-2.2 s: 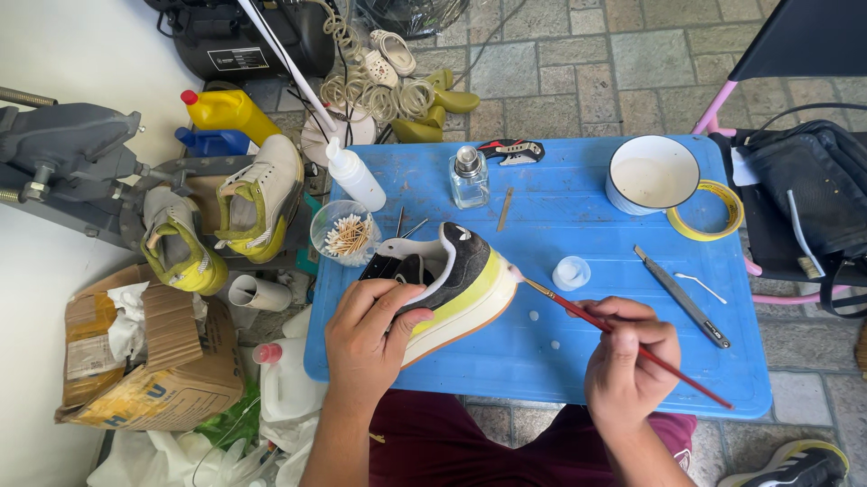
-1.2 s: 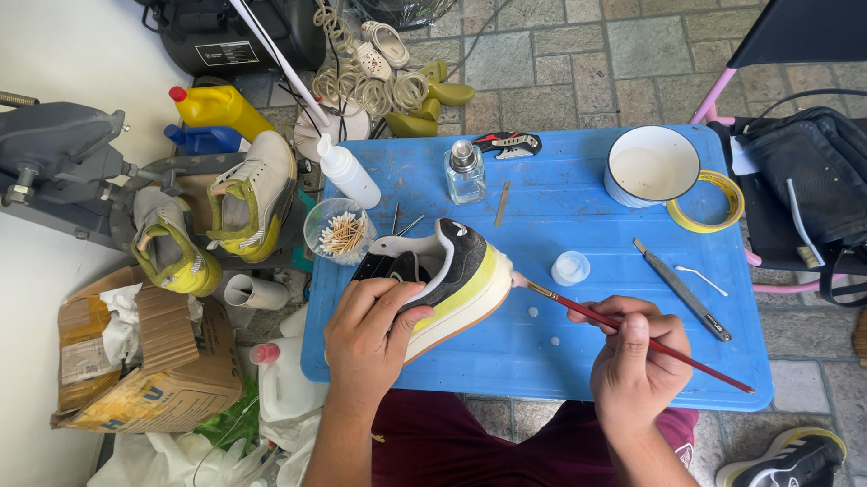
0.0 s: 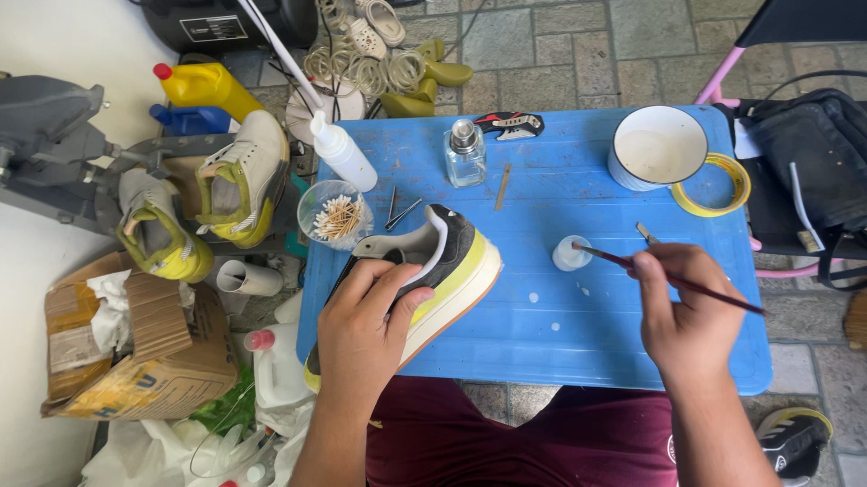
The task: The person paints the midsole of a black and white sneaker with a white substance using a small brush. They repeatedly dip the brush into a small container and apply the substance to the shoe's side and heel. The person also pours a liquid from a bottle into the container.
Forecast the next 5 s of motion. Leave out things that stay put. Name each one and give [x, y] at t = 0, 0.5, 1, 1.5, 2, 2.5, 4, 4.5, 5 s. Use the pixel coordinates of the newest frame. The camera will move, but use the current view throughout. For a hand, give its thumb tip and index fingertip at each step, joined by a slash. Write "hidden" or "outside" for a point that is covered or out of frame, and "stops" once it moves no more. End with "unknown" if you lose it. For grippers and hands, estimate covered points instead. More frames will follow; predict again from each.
black and white sneaker with yellow tape: [416, 284] [416, 286] [419, 286] [412, 283] [410, 287] [413, 287] [430, 277] stops
red-handled paintbrush: [667, 277] [651, 246] [652, 270] [565, 369] [645, 313] [630, 258] [612, 272] [670, 262] [632, 255]
left hand: [432, 292]/[414, 269] [429, 294]/[416, 271] [432, 292]/[419, 267] [431, 286]/[414, 263] [431, 290]/[415, 266] [440, 293]/[422, 266] [447, 273]/[442, 240] stops
right hand: [641, 256]/[647, 264] [632, 223]/[629, 243] [677, 252]/[654, 272] [543, 373]/[568, 352] [626, 291]/[635, 301] [604, 237]/[615, 254] [607, 275]/[604, 271] [645, 247]/[653, 259] [602, 242]/[614, 255]

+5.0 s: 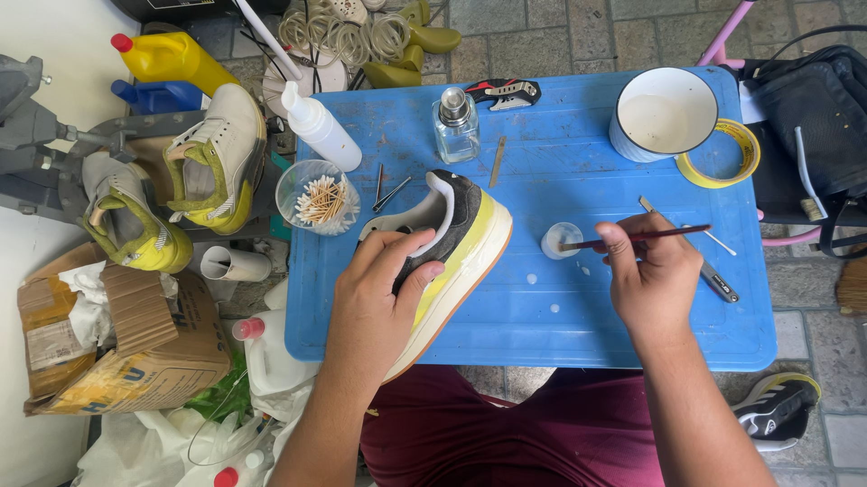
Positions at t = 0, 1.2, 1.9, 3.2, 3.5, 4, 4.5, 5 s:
red-handled paintbrush: [635, 237] [621, 249] [630, 236] [641, 258] [641, 252] [645, 252] [636, 265] [633, 262]
left hand: [442, 268]/[432, 234] [439, 264]/[436, 234] [439, 268]/[435, 236] [431, 272]/[431, 241] [428, 273]/[428, 243] [425, 273]/[425, 243] [417, 276]/[417, 246] [417, 277]/[415, 248]
right hand: [603, 224]/[615, 237] [641, 246]/[623, 248] [656, 228]/[630, 242] [658, 243]/[646, 260] [662, 238]/[650, 255] [687, 241]/[663, 248] [663, 259]/[651, 270] [657, 259]/[650, 267]

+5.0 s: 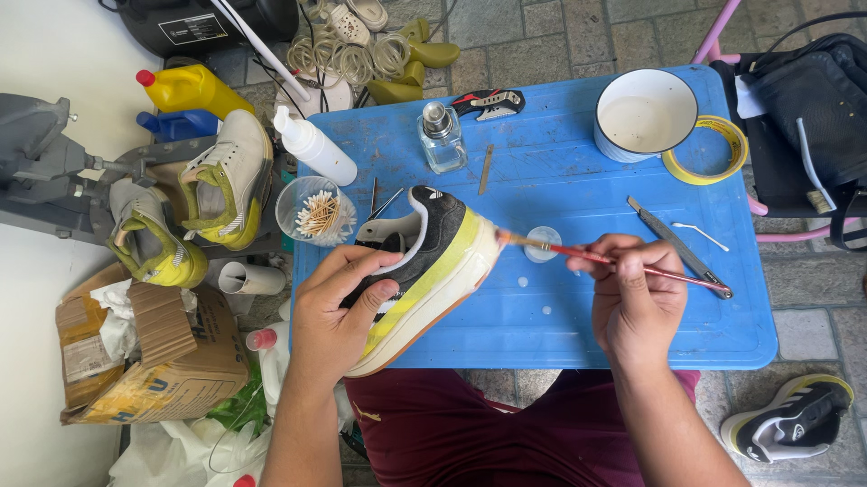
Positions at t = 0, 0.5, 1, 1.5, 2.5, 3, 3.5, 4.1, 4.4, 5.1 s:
red-handled paintbrush: [612, 261] [633, 259] [600, 258] [628, 265] [658, 258] [607, 238] [638, 216] [565, 274] [576, 262] [625, 261]
left hand: [399, 283]/[396, 255] [398, 287]/[397, 260] [399, 285]/[398, 257] [398, 287]/[397, 258] [414, 278]/[407, 239] [415, 274]/[412, 234] [416, 268]/[413, 233] [423, 265]/[418, 230] stops
right hand: [634, 257]/[630, 265] [661, 250]/[646, 266] [634, 250]/[618, 260] [641, 255]/[636, 268] [623, 243]/[638, 260] [573, 231]/[590, 235] [622, 194]/[631, 222] [578, 265]/[574, 271] [586, 259]/[580, 262] [591, 247]/[616, 259]

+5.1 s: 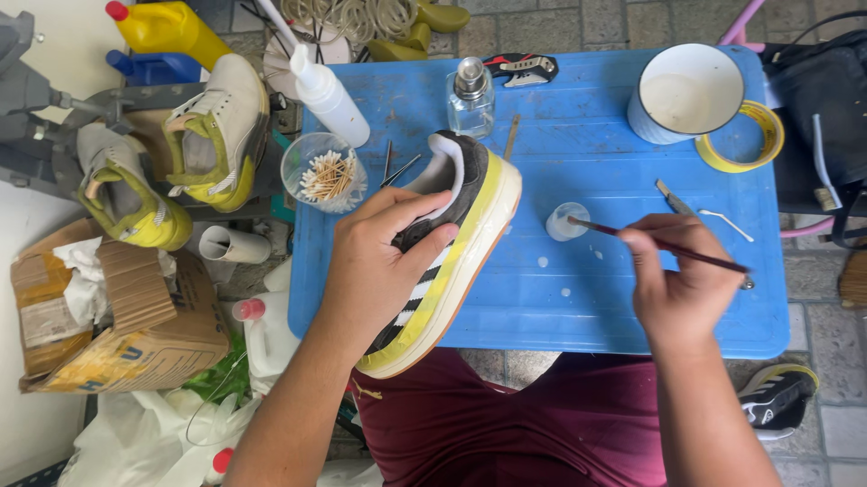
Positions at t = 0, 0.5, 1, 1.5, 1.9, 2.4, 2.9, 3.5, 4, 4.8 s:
red-handled paintbrush: [657, 243] [624, 210] [655, 199] [656, 220] [592, 235] [601, 227] [583, 241] [617, 233] [667, 231] [665, 204]
left hand: [454, 233]/[448, 191] [458, 236]/[452, 195] [458, 255]/[448, 210] [444, 238]/[439, 203] [435, 230]/[433, 199] [433, 230]/[433, 199] [431, 227]/[432, 198] [427, 219]/[426, 194] [437, 228]/[425, 194] [452, 223]/[440, 189]
right hand: [623, 227]/[647, 241] [585, 201]/[615, 211] [649, 176]/[646, 202] [689, 201]/[656, 223] [616, 222]/[596, 229] [625, 218]/[609, 225] [614, 228]/[596, 234] [644, 226]/[630, 232] [640, 217]/[652, 234] [669, 177]/[669, 209]

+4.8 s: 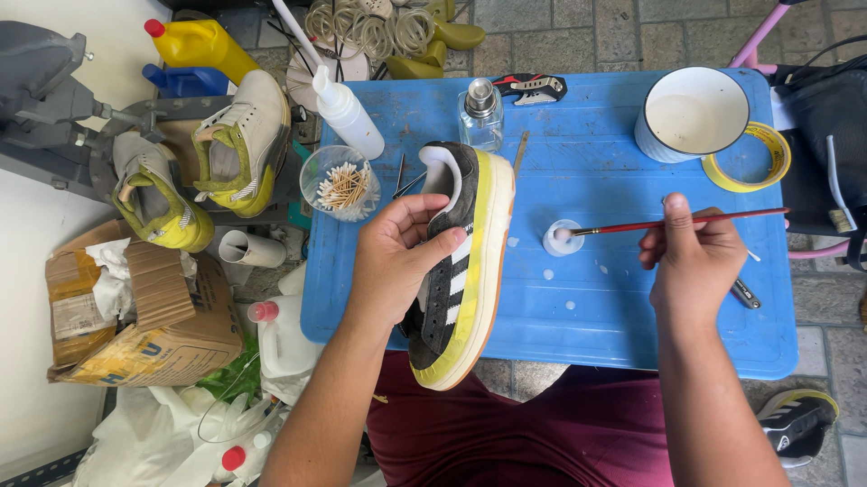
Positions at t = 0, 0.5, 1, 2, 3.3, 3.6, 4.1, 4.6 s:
black and white sneaker with yellow tape: [457, 262] [462, 263] [461, 263] [452, 260] [447, 259] [444, 261] [423, 260] [419, 265]
red-handled paintbrush: [672, 222] [595, 250] [595, 247] [686, 255] [645, 206] [653, 211] [632, 247] [559, 265]
left hand: [462, 235]/[450, 202] [463, 234]/[452, 204] [461, 234]/[452, 204] [463, 239]/[447, 227] [492, 271]/[465, 251] [477, 296]/[459, 280] [433, 272]/[424, 263] [427, 266]/[415, 262]
right hand: [676, 195]/[676, 226] [623, 235]/[606, 246] [622, 240]/[608, 245] [667, 238]/[671, 255] [619, 190]/[625, 210] [655, 188]/[645, 208] [664, 226]/[638, 245] [579, 255]/[565, 262]

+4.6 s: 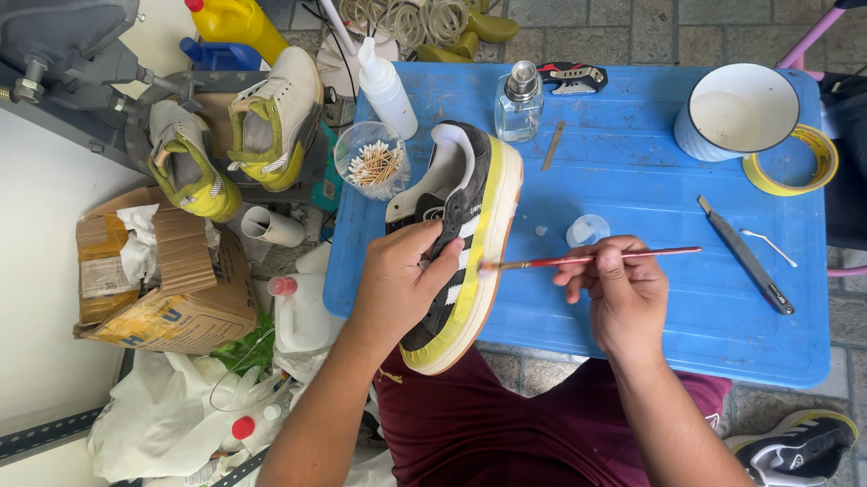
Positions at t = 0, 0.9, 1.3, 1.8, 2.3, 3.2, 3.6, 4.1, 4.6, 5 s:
red-handled paintbrush: [591, 258] [602, 250] [601, 242] [719, 247] [665, 241] [655, 255] [600, 276] [601, 274] [597, 269] [594, 263]
left hand: [462, 245]/[449, 241] [457, 240]/[445, 247] [456, 239]/[437, 255] [463, 244]/[448, 246] [468, 249]/[458, 244] [465, 232]/[451, 236] [461, 227]/[454, 231] [462, 227]/[454, 236] [456, 222]/[457, 217] [464, 227]/[462, 228]
right hand: [613, 249]/[598, 256] [636, 242]/[612, 249] [639, 236]/[613, 243] [697, 229]/[697, 246] [630, 226]/[644, 237] [690, 241]/[661, 255] [626, 272]/[609, 269] [627, 269]/[612, 266] [634, 262]/[609, 266] [635, 257]/[606, 266]

